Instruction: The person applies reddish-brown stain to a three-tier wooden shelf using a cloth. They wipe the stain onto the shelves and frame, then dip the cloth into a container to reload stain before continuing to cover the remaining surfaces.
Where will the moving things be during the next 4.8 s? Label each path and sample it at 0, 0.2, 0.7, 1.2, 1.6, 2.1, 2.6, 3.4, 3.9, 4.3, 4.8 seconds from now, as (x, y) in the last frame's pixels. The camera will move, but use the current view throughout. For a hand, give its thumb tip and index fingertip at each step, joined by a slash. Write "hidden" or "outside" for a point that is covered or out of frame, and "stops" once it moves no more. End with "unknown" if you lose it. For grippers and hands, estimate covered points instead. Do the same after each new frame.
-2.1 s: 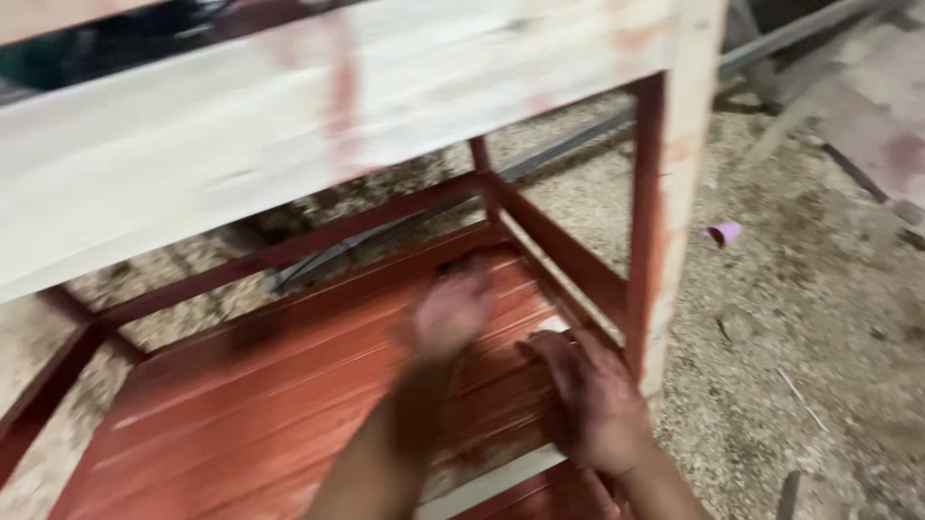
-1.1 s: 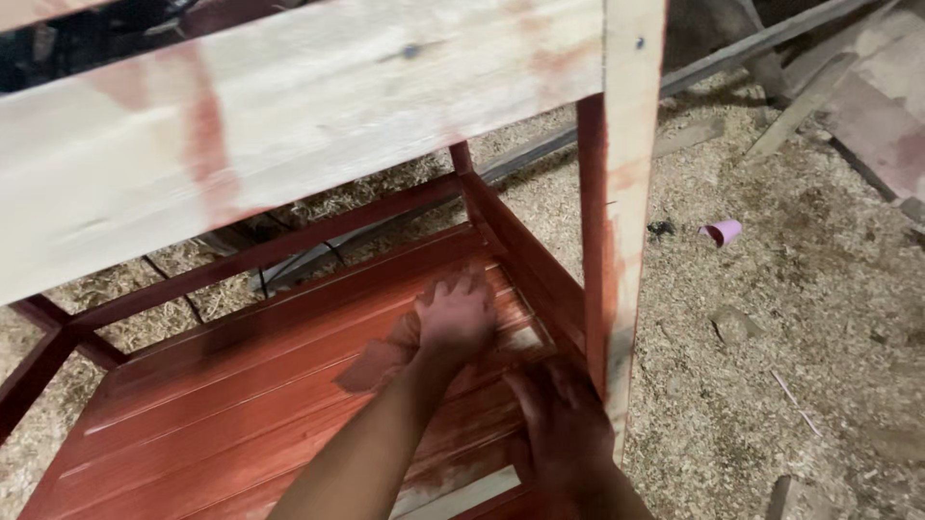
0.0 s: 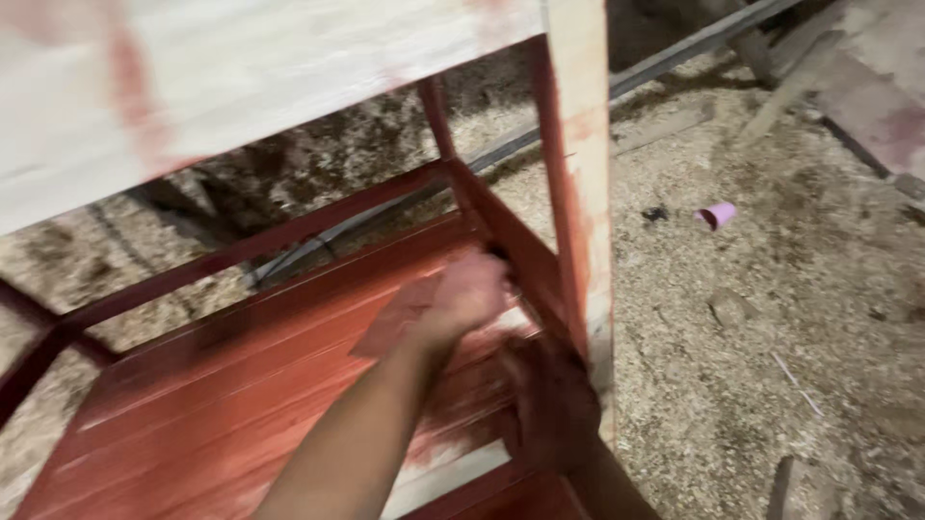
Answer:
reddish-brown stained cloth: (426, 300) (454, 319) (437, 284) (472, 320) (478, 319) (112, 500) (243, 471) (221, 464) outside (376, 372) (362, 341)
left hand: (504, 288)/(503, 281) (528, 332)/(528, 324) (496, 267)/(498, 258) (555, 365)/(554, 340) (547, 338)/(554, 310) (174, 474)/(167, 445) (311, 435)/(306, 422) (274, 446)/(291, 412) (123, 460)/(121, 460) (439, 339)/(428, 328) (388, 351)/(389, 341)
right hand: (503, 398)/(509, 347) (518, 380)/(521, 335) (531, 392)/(530, 362) (548, 385)/(557, 358) (531, 364)/(549, 324) (496, 375)/(528, 318) (502, 409)/(505, 302) (507, 375)/(550, 271) (496, 351)/(514, 275) (508, 360)/(530, 317) (538, 371)/(548, 335)

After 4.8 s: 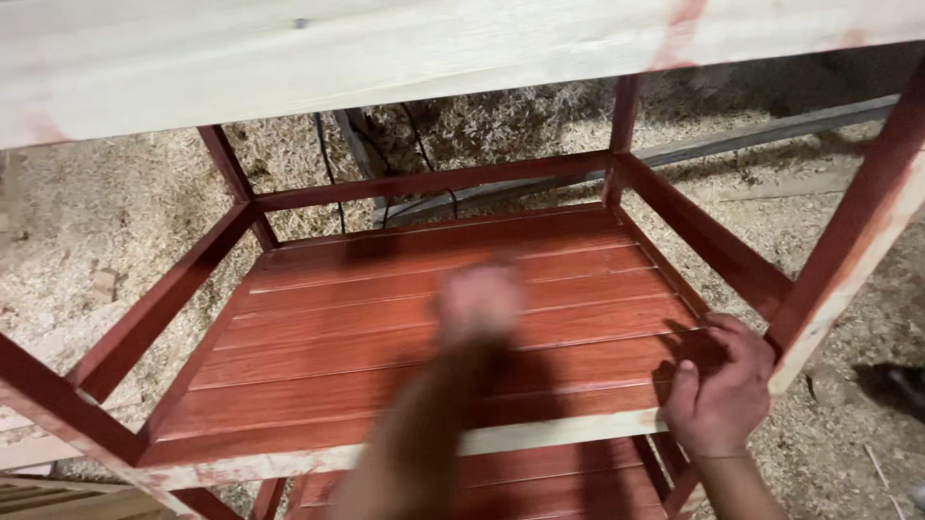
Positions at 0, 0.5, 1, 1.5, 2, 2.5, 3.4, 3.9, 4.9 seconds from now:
reddish-brown stained cloth: (477, 289) (233, 333) (574, 278) (373, 265) (334, 295) (554, 317) (302, 372) (628, 327) (568, 374)
left hand: (503, 306)/(500, 298) (296, 293)/(276, 284) (642, 255)/(630, 235) (394, 263)/(390, 253) (372, 287)/(361, 275) (613, 312)/(603, 290) (362, 350)/(338, 334) (672, 327)/(664, 310) (629, 382)/(608, 364)
right hand: (690, 363)/(719, 328) (674, 372)/(697, 333) (665, 378)/(679, 329) (691, 387)/(717, 338) (673, 381)/(696, 330) (659, 361)/(696, 309) (649, 474)/(674, 409) (661, 483)/(672, 425) (683, 486)/(669, 413)

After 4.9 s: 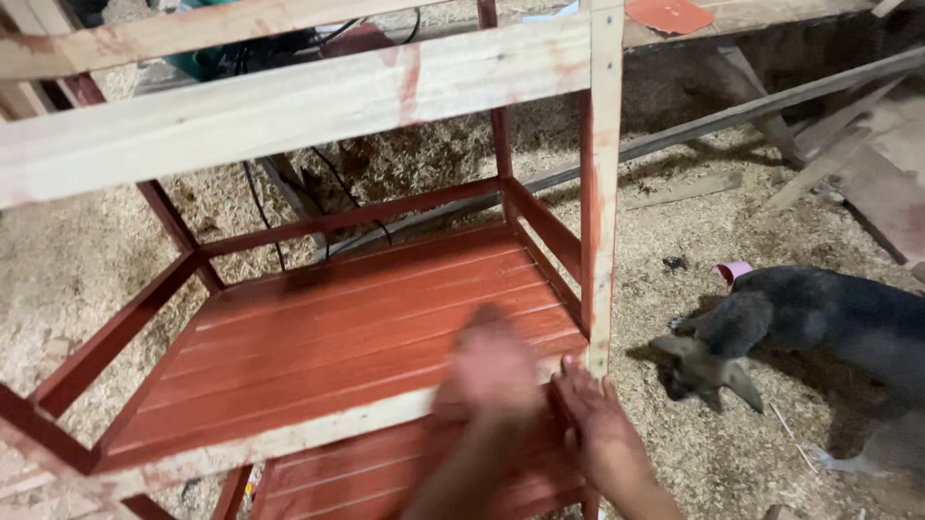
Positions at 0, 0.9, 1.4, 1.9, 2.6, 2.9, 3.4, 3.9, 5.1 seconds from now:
reddish-brown stained cloth: (477, 354) (469, 364) (551, 339) (419, 370) (166, 427) (155, 432) (100, 485) (104, 446) (114, 409)
left hand: (523, 352)/(510, 342) (439, 353)/(448, 332) (607, 369)/(600, 350) (450, 398)/(446, 356) (186, 437)/(178, 419) (181, 451)/(175, 435) (141, 484)/(102, 462) (153, 460)/(105, 435) (139, 427)/(114, 394)
right hand: (577, 432)/(559, 373) (592, 402)/(579, 350) (585, 408)/(590, 356) (566, 407)/(597, 346) (320, 425)/(348, 334) (316, 430)/(324, 347) (316, 434)/(326, 352) (215, 398)/(232, 390) (127, 364)/(143, 366)

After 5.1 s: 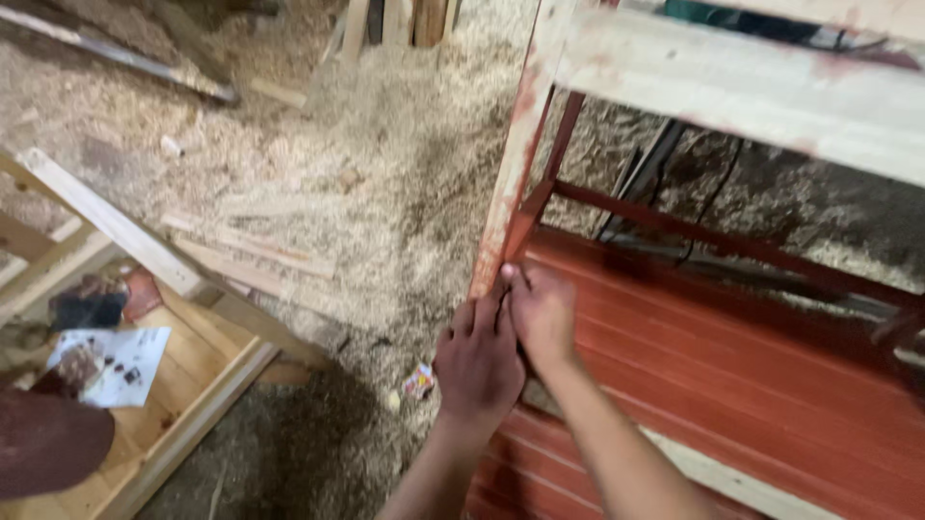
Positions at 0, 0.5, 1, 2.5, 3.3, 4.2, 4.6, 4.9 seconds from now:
reddish-brown stained cloth: (494, 306) (483, 335) (491, 304) (461, 326) (624, 404) outside (496, 448) (485, 372)
left hand: (505, 335)/(502, 294) (500, 368)/(489, 332) (509, 344)/(502, 294) (478, 342)/(482, 309) (654, 428)/(643, 421) outside/(637, 484) (485, 447)/(463, 419) (496, 352)/(475, 343)
right hand: (510, 269)/(509, 275) (491, 304)/(490, 313) (506, 264)/(505, 270) (638, 486)/(639, 479) outside (676, 513)/(652, 484) (676, 454)/(682, 404) (657, 421)/(681, 377)

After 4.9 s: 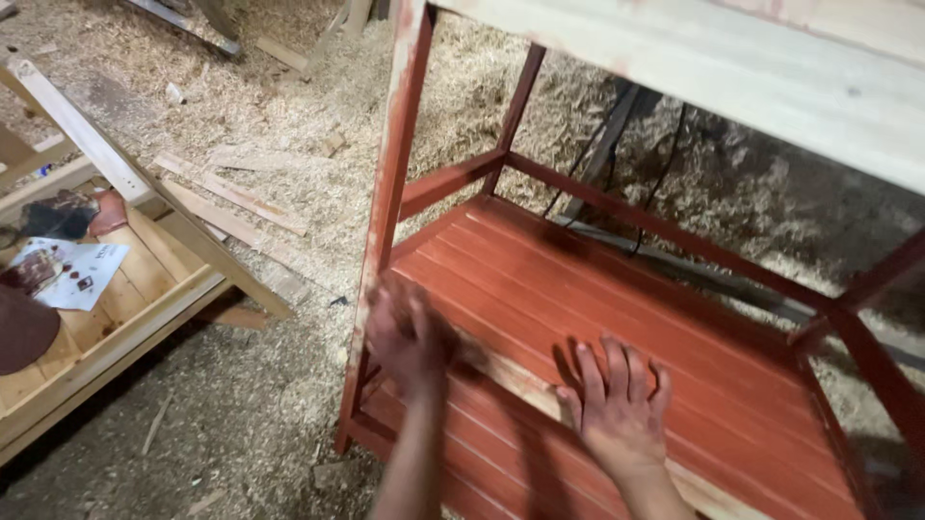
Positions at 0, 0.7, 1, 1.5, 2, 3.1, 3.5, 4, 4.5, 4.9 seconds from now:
reddish-brown stained cloth: (408, 321) (373, 300) (481, 376) (394, 330) (381, 306) (638, 446) (431, 316) (488, 357) (692, 476) (391, 315)
left hand: (420, 303)/(404, 293) (376, 289)/(363, 283) (488, 365)/(471, 349) (402, 316)/(386, 305) (390, 297)/(369, 291) (661, 495)/(686, 477) (433, 342)/(446, 304) (500, 384)/(498, 348) outside/(735, 515) (409, 331)/(406, 300)
right hand: (562, 386)/(588, 344) (577, 382)/(592, 351) (578, 383)/(592, 353) (575, 385)/(588, 353) (587, 393)/(602, 359) (725, 519)/outside outside outside outside outside

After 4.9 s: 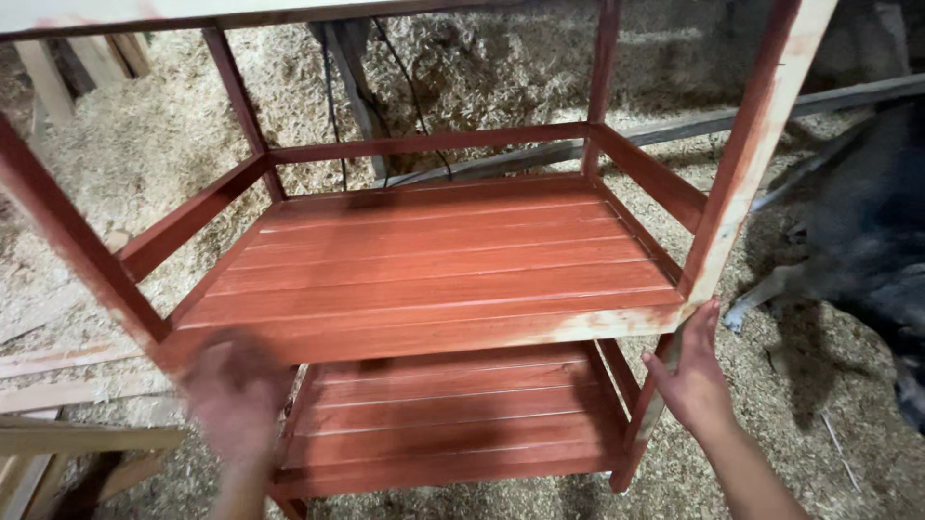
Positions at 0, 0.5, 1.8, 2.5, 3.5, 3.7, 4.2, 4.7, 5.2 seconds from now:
reddish-brown stained cloth: (234, 364) (493, 339) (586, 337) (627, 320) (472, 323) (357, 339) (88, 377) (180, 361) (370, 332)
left hand: (263, 366)/(240, 342) (513, 352)/(516, 323) (606, 387)/(613, 370) (652, 367)/(672, 353) (492, 378)/(513, 364) (365, 378)/(390, 362) (113, 404)/(127, 368) (207, 365)/(181, 351) (414, 340)/(370, 320)
right hand: (643, 354)/(716, 299) (658, 372)/(703, 299) (657, 340)/(651, 325) (655, 350)/(637, 335) (665, 354)/(668, 312) (654, 375)/(685, 333) (601, 403)/(632, 365) (568, 395)/(579, 363) (623, 411)/(630, 379)

